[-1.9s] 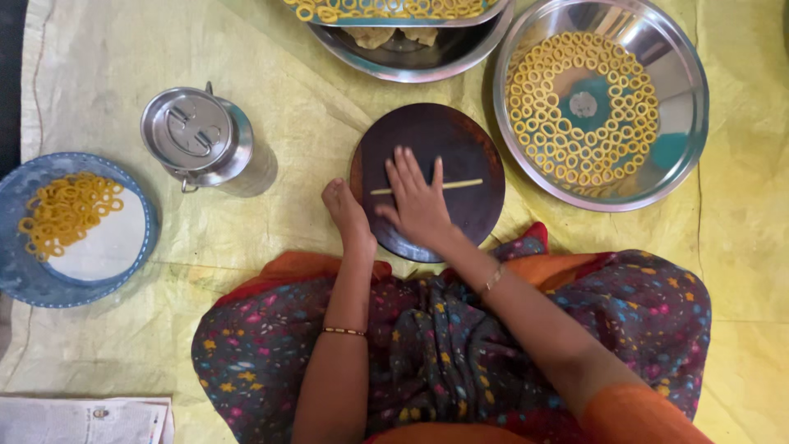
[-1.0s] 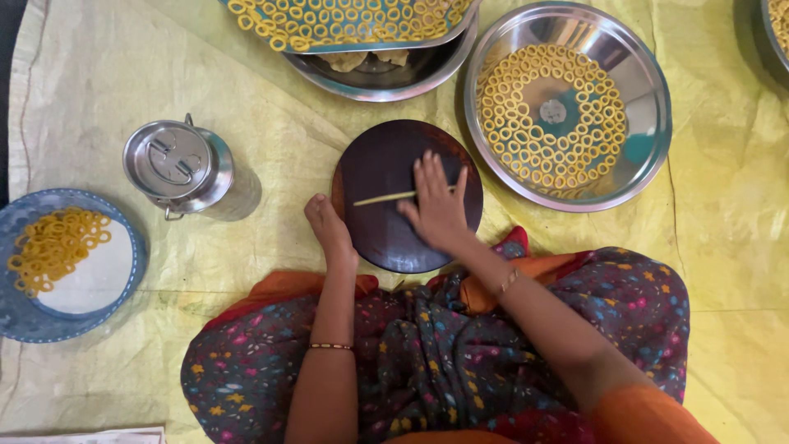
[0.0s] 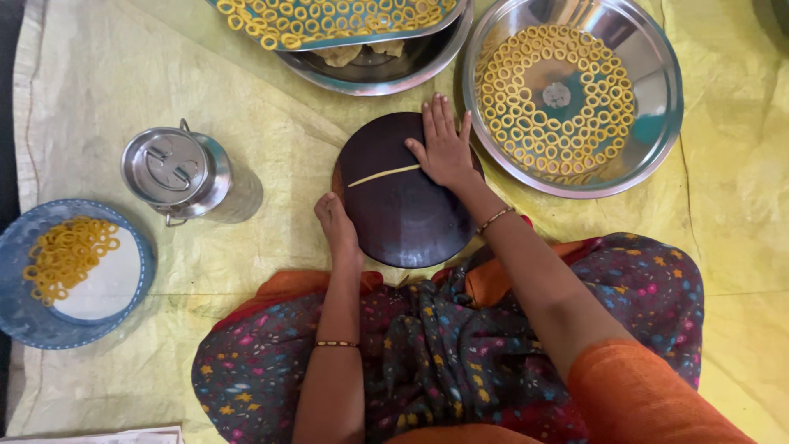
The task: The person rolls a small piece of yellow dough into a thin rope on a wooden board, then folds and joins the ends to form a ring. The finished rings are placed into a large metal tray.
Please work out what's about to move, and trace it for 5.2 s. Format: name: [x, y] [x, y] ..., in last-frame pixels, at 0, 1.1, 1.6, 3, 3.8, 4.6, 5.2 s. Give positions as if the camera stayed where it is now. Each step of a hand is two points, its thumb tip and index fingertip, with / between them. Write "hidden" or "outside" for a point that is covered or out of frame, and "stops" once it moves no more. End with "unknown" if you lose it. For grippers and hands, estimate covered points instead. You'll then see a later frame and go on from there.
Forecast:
thin yellow dough rope: [404, 169] [404, 181] [416, 194] [428, 201] [423, 203] [421, 201] [415, 173]
large round steel tray of dough rings: [572, 91] [585, 90] [609, 66] [602, 63] stops
left hand: [331, 195]/[330, 191] [465, 157]/[441, 119] [487, 194]/[478, 150] [486, 215]/[473, 170] [451, 211]/[429, 165] [439, 209]/[419, 165] [431, 157]/[402, 117]
right hand: [407, 142]/[428, 104] [528, 180]/[530, 171] [529, 159]/[542, 144] [511, 163]/[521, 151] [509, 165]/[516, 154] [508, 162]/[512, 155] [505, 164]/[509, 157]

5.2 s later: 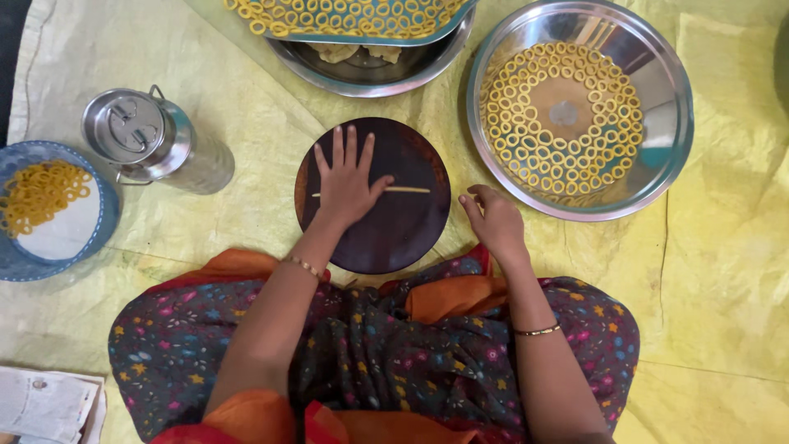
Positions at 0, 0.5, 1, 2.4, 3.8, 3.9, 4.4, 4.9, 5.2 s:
thin yellow dough rope: [371, 189] [370, 193] [375, 210] [377, 205] [378, 191] [380, 205] [379, 190] [383, 228] [377, 190]
left hand: [390, 176]/[367, 131] [412, 196]/[394, 151] [422, 232]/[409, 183] [439, 224]/[433, 174] [430, 182]/[419, 139] [434, 214]/[425, 167] [407, 159]/[387, 120] [404, 252]/[396, 203] [392, 162]/[368, 120]

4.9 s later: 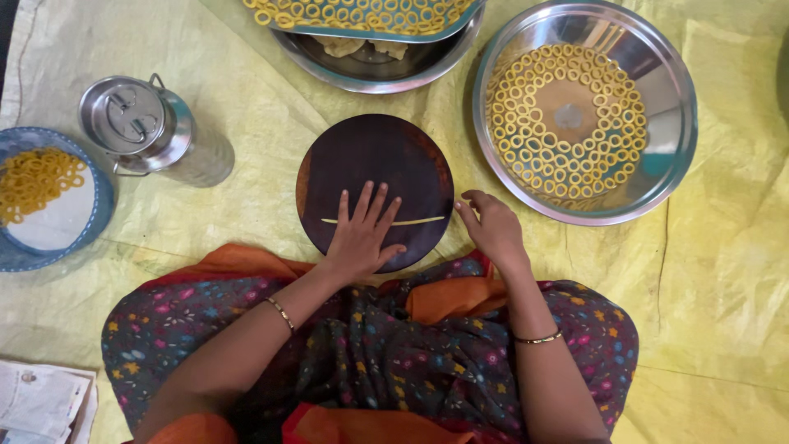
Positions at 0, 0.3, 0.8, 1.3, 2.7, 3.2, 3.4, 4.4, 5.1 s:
thin yellow dough rope: [383, 223] [378, 184] [383, 222] [380, 183] [380, 185] [381, 215] [381, 189] [382, 214] [377, 200]
left hand: [405, 248]/[398, 197] [394, 156]/[370, 112] [396, 249]/[388, 199] [408, 179]/[398, 131] [420, 160]/[402, 115] [441, 218]/[430, 168] [439, 162]/[423, 115] [415, 218]/[400, 170] [385, 178]/[372, 134]

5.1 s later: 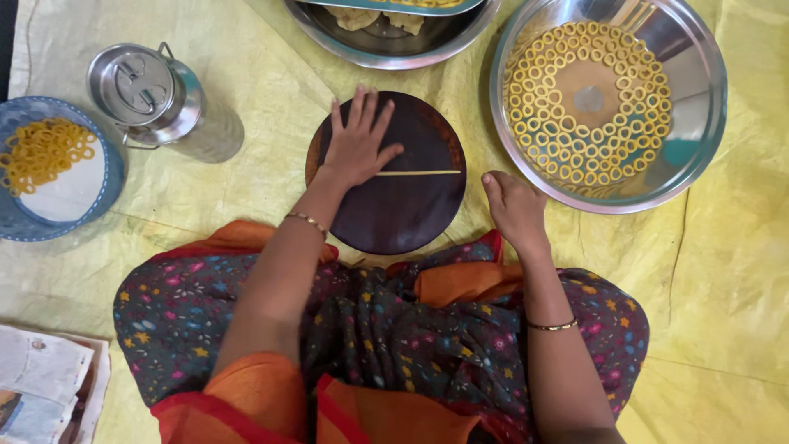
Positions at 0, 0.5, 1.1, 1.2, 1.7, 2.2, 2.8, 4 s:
thin yellow dough rope: [392, 174] [390, 199] [393, 184] [394, 189] [393, 162] [394, 172] [395, 191] [391, 174]
left hand: [402, 151]/[391, 104] [395, 201]/[383, 149] [421, 209]/[410, 156] [423, 215]/[412, 163] [427, 157]/[410, 106] [440, 160]/[426, 109] [460, 204]/[451, 147] [478, 178]/[471, 126]
right hand: [486, 178]/[488, 178] [483, 181]/[485, 180] [481, 180]/[481, 179] [480, 180]/[481, 179] [479, 182]/[480, 181] [476, 186]/[477, 183] [476, 183]/[475, 181] [504, 167]/[496, 167]

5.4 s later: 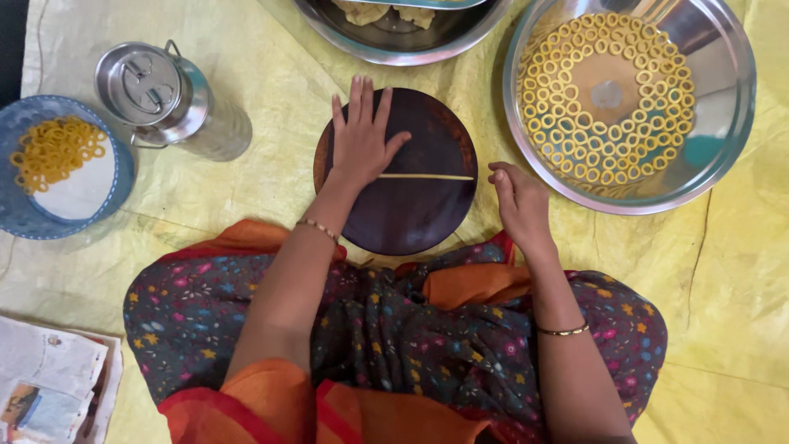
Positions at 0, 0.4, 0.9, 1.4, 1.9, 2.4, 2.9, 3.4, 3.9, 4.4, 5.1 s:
thin yellow dough rope: [403, 176] [403, 201] [401, 169] [404, 198] [400, 169] [401, 161] [400, 179] [399, 169] [399, 169] [390, 179] [383, 187]
left hand: [409, 134]/[387, 86] [415, 232]/[414, 178] [410, 148]/[398, 98] [440, 218]/[438, 165] [453, 189]/[448, 137] [470, 134]/[451, 82] [483, 174]/[476, 121] [329, 161]/[321, 169] [339, 184]/[309, 149] [358, 216]/[331, 173] [370, 222]/[337, 177]
right hand: [499, 171]/[493, 166] [494, 172]/[488, 169] [490, 175]/[485, 175] [492, 172]/[485, 172] [493, 170]/[486, 167] [494, 168]/[489, 164] [499, 168]/[495, 163] [491, 179]/[498, 164] [477, 183]/[487, 168] [476, 180]/[485, 169] [481, 171]/[488, 163]

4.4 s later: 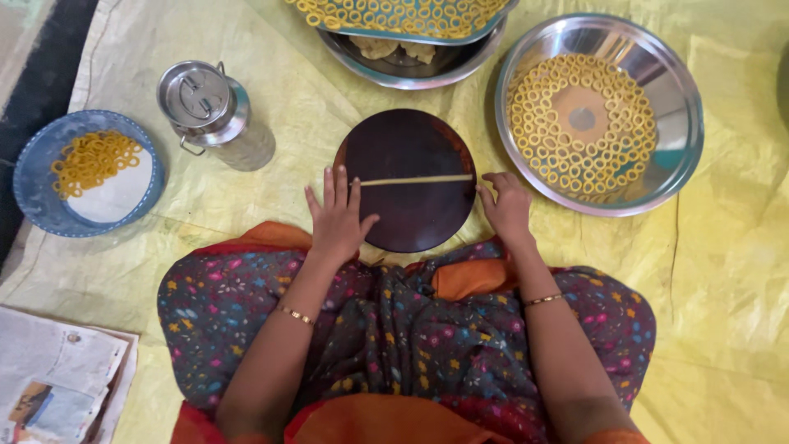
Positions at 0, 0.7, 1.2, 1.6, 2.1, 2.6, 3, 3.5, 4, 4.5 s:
thin yellow dough rope: [408, 180] [402, 186] [403, 173] [407, 199] [405, 194] [399, 175] [399, 187] [397, 170] [404, 195] [399, 175]
left hand: [376, 218]/[354, 180] [387, 222]/[359, 182] [401, 188]/[375, 150] [400, 236]/[376, 195] [387, 232]/[371, 188] [388, 165]/[362, 130] [399, 210]/[382, 164] [400, 154]/[380, 116] [411, 211]/[405, 165] [417, 175]/[407, 132]

